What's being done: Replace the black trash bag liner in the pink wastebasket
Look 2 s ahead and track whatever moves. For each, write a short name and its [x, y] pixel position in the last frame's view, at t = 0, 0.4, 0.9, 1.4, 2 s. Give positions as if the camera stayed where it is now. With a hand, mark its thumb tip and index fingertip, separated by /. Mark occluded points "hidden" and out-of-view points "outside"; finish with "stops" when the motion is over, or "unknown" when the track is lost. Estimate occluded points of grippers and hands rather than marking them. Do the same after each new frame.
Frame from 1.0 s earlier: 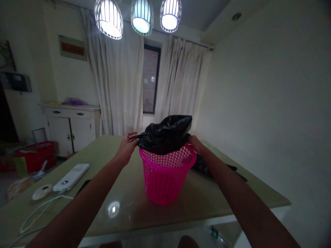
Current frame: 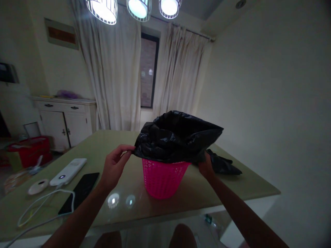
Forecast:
black trash bag: [173, 138] [168, 140] [164, 148] [162, 160] [164, 162]
left hand: [131, 150]/[133, 149] [134, 157]/[136, 158] [145, 171]/[143, 176] [134, 163]/[137, 163] [135, 154]/[136, 155]
right hand: [196, 150]/[192, 147] [188, 159]/[182, 160] [180, 169]/[175, 166] [180, 177]/[175, 169] [194, 159]/[193, 155]

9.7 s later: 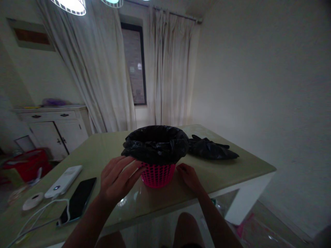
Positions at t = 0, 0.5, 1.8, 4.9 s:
black trash bag: [157, 145] [160, 143] [166, 139] [95, 147]
left hand: [140, 166]/[140, 163] [161, 158]/[158, 145] [165, 135]/[172, 125] [133, 162]/[135, 160]

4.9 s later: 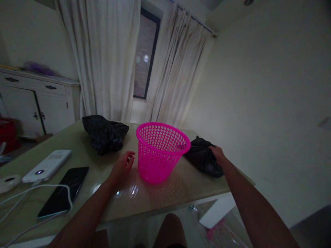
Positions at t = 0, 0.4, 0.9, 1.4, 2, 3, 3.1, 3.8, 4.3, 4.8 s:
black trash bag: hidden [225, 106] [169, 129] [166, 155] [174, 145] [180, 149] [183, 152] [184, 147] [183, 145] [145, 138]
left hand: [134, 157]/[135, 155] [134, 159]/[136, 155] [132, 158]/[134, 155] [134, 158]/[134, 156] [126, 139]/[128, 136] [153, 134]/[150, 131] [154, 135]/[151, 133] [153, 129]/[145, 132] [151, 132]/[139, 127] unknown

